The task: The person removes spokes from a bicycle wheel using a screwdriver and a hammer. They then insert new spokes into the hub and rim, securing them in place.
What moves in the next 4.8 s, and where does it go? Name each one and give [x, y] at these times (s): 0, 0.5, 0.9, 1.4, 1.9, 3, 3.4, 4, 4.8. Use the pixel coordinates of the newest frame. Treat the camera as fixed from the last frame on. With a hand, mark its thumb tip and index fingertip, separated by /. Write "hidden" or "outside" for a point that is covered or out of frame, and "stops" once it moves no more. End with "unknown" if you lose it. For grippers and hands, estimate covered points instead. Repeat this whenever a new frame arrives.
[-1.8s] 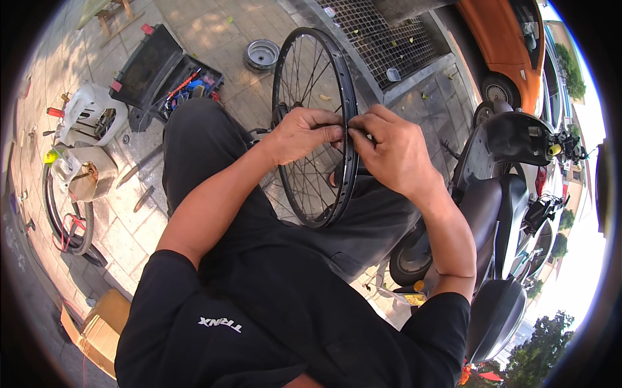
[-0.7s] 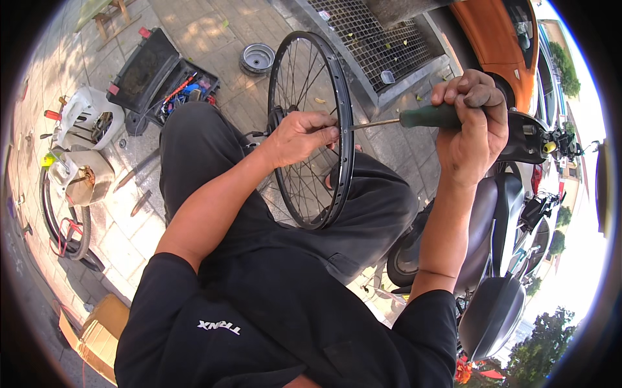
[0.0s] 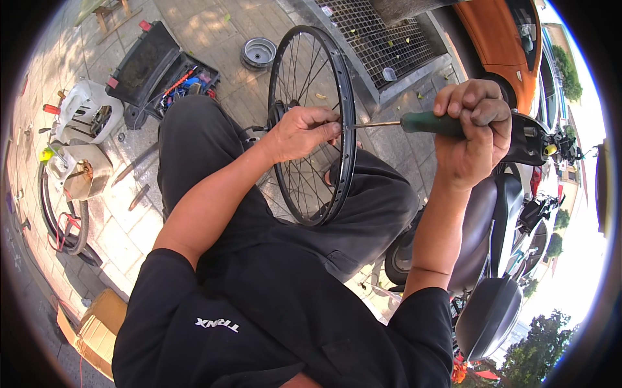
left hand: [338, 129]/[344, 132] [341, 131]/[349, 127] [346, 133]/[356, 124] [348, 133]/[356, 125] [347, 131]/[356, 126] [349, 133]/[356, 126] [348, 133]/[356, 127] [352, 133]/[358, 127] [354, 132]/[359, 123]
right hand: [468, 115]/[475, 122] [463, 123]/[461, 123] [457, 128]/[465, 86] [438, 112]/[464, 74] [448, 116]/[457, 67] [449, 112]/[458, 64] [449, 107]/[452, 60] [452, 109]/[459, 77] [456, 114]/[461, 77]

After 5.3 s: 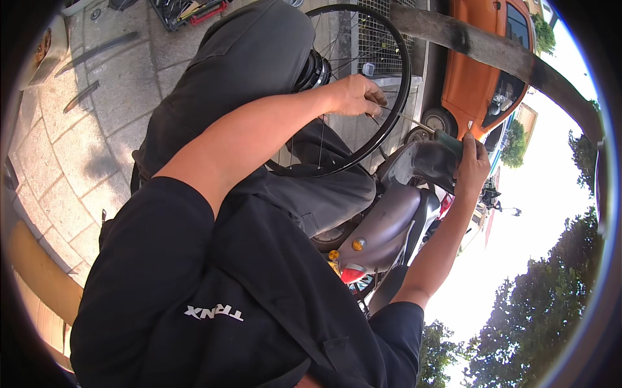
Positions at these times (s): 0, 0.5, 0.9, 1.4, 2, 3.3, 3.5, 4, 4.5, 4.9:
black bicycle wheel with hub motor: [337, 89] [339, 90] [331, 88] [322, 87] [330, 96] [334, 76] [329, 74] [332, 80] [339, 79] [348, 68]
green-handled screwdriver: [440, 136] [441, 136] [451, 142] [417, 164] [397, 164] [429, 171] [430, 171] [397, 151] [381, 137] [351, 128]
left hand: [380, 114]/[383, 106] [386, 111]/[386, 107] [378, 102]/[380, 104] [357, 77]/[358, 85] [365, 80]/[361, 77] [364, 44]/[370, 33] [366, 40]/[371, 25] [373, 54]/[374, 43] [387, 55]/[385, 43] [395, 45]/[393, 41]
right hand: [470, 135]/[463, 141] [468, 140]/[471, 134] [481, 142]/[476, 147] [436, 142]/[429, 141] [393, 123]/[382, 119] [413, 133]/[405, 130] [414, 135]/[408, 130] [391, 123]/[391, 120] [379, 117]/[376, 116] [348, 117]/[348, 116]

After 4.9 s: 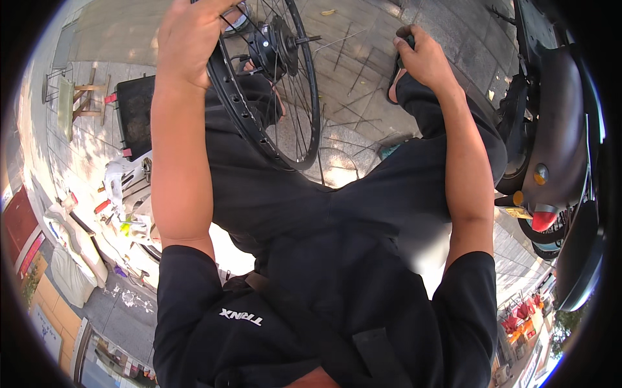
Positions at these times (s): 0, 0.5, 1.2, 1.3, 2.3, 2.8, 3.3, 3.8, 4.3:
black bicycle wheel with hub motor: [267, 63] [256, 45] outside outside outside [308, 77] [297, 70] [312, 29] [342, 24]
green-handled screwdriver: [401, 60] [380, 117] [356, 121] [356, 121] [356, 121] [356, 121] [356, 121] hidden hidden
thin metal spoke: hidden hidden [357, 80] [361, 79] [337, 37] [326, 40] [540, 51] outside [346, 22]
left hand: outside outside outside outside outside outside outside outside [348, 54]/[368, 20]
right hand: [399, 39]/[404, 34] [373, 100]/[383, 98] [349, 96]/[355, 101] [353, 92]/[359, 96] [359, 93]/[355, 102] [345, 86]/[343, 86] [504, 99]/[490, 83] outside [415, 141]/[413, 155]

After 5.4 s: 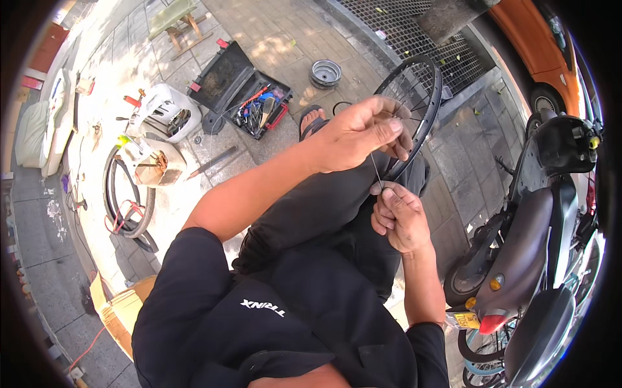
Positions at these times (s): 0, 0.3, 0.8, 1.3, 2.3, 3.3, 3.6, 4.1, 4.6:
thin metal spoke: [375, 167] [371, 183] [380, 193] [408, 146] [407, 151] [406, 147] [407, 148] [405, 150] [394, 148]
left hand: [397, 122]/[406, 121] [389, 99]/[406, 115] [439, 135]/[442, 149] [408, 35]/[416, 47] [375, 33]/[391, 44] [376, 39]/[395, 49] stops
right hand: [392, 191]/[378, 192] [383, 212]/[370, 218] [378, 231]/[371, 229] [420, 169]/[432, 171] [438, 159]/[419, 182] [439, 165]/[425, 171] [431, 169]/[424, 171] [435, 168]/[418, 180] [434, 174]/[426, 175]

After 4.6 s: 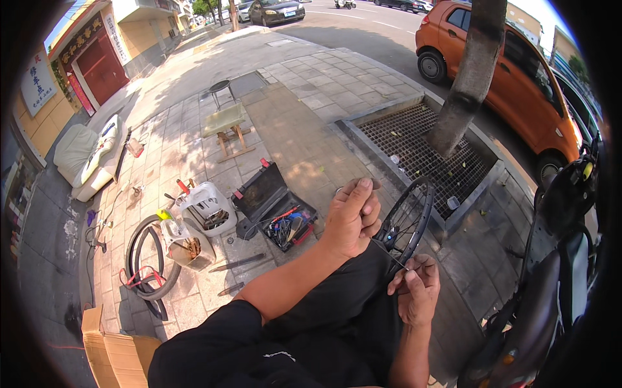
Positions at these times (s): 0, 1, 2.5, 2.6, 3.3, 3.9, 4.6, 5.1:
thin metal spoke: [386, 252] [389, 254] [397, 260] [397, 260] [394, 255] hidden hidden hidden
right hand: [418, 267]/[413, 270] [417, 269]/[408, 279] [425, 271]/[414, 282] [422, 272]/[415, 281] [420, 274]/[411, 282] [425, 304]/[422, 309] [366, 316]/[371, 319] [377, 323]/[379, 326]

